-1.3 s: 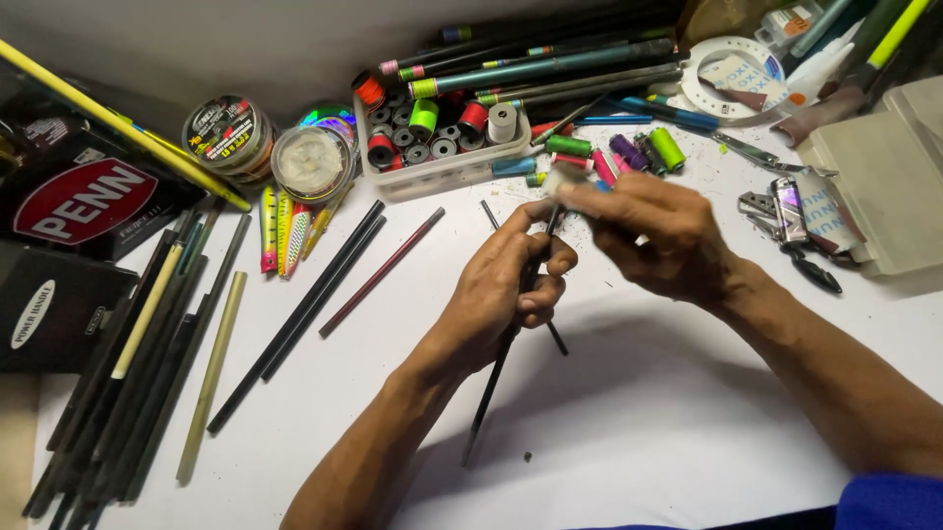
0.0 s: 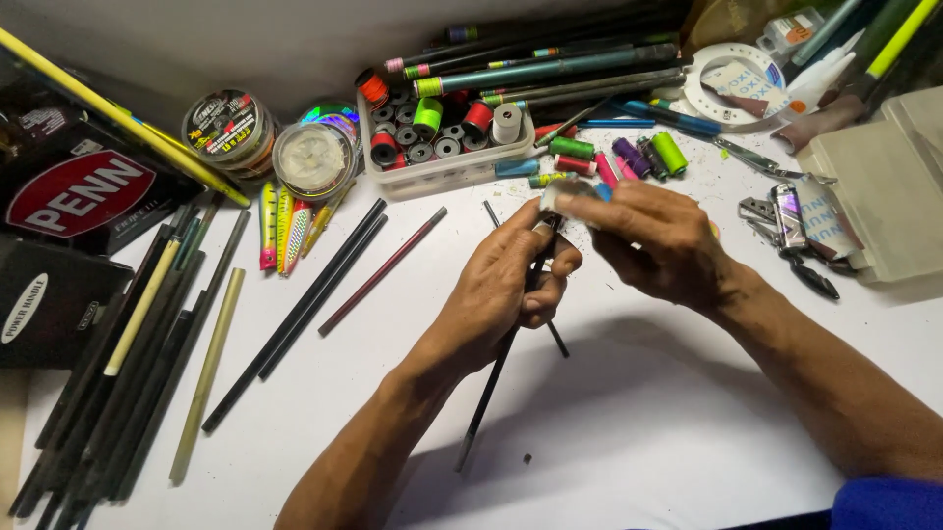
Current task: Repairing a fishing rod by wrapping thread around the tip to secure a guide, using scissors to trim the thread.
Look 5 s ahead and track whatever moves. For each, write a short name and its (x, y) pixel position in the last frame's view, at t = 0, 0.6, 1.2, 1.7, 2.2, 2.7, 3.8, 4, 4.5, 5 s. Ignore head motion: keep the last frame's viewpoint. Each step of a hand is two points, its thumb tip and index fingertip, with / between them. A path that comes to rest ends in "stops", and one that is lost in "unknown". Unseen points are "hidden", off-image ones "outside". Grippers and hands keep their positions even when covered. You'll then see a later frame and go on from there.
thin black fishing rod section: (508, 339) (500, 339) (463, 277) (456, 292) (455, 294) (459, 291) (456, 286) (464, 274) (466, 268) (456, 281)
brown sandpaper sanding stick: (586, 206) (586, 204) (589, 198) (574, 205) (572, 208) (576, 208) (571, 211) (606, 179) (596, 198) (578, 208)
left hand: (545, 236)/(578, 200) (538, 232)/(576, 197) (541, 213)/(552, 199) (553, 227)/(554, 215) (543, 221)/(547, 211) (549, 219)/(550, 210) (538, 208)/(539, 198) (540, 214)/(538, 189) (548, 216)/(554, 197) (549, 220)/(546, 199)
right hand: (592, 217)/(561, 201) (594, 219)/(560, 202) (579, 208)/(559, 189) (571, 216)/(550, 189) (571, 222)/(551, 191) (573, 216)/(554, 180) (570, 224)/(551, 190) (604, 194)/(592, 150) (593, 209)/(573, 179) (575, 226)/(563, 174)

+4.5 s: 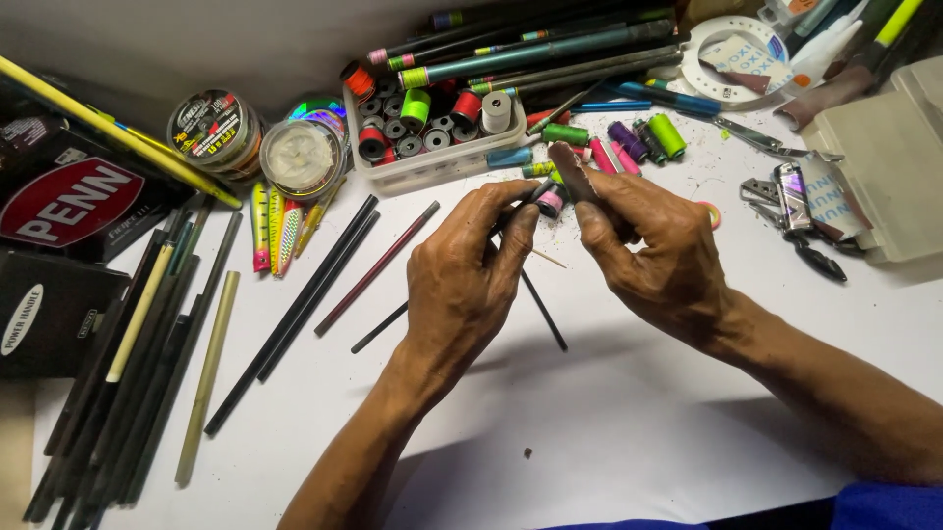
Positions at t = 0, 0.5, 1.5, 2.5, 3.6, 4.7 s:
thin black fishing rod section: (451, 266) (443, 280) (438, 286) (438, 289) (434, 292) (440, 298)
brown sandpaper sanding stick: (584, 188) (567, 200) (560, 202) stops
left hand: (532, 211)/(539, 189) (536, 213)/(533, 191) (536, 217)/(537, 208) (531, 216)/(532, 205) (525, 214)/(524, 206) (540, 227)/(531, 212)
right hand: (582, 200)/(560, 170) (564, 218)/(550, 165) (556, 208)/(534, 171) (558, 212)/(537, 174) (562, 212)/(540, 190) (565, 222)/(546, 169)

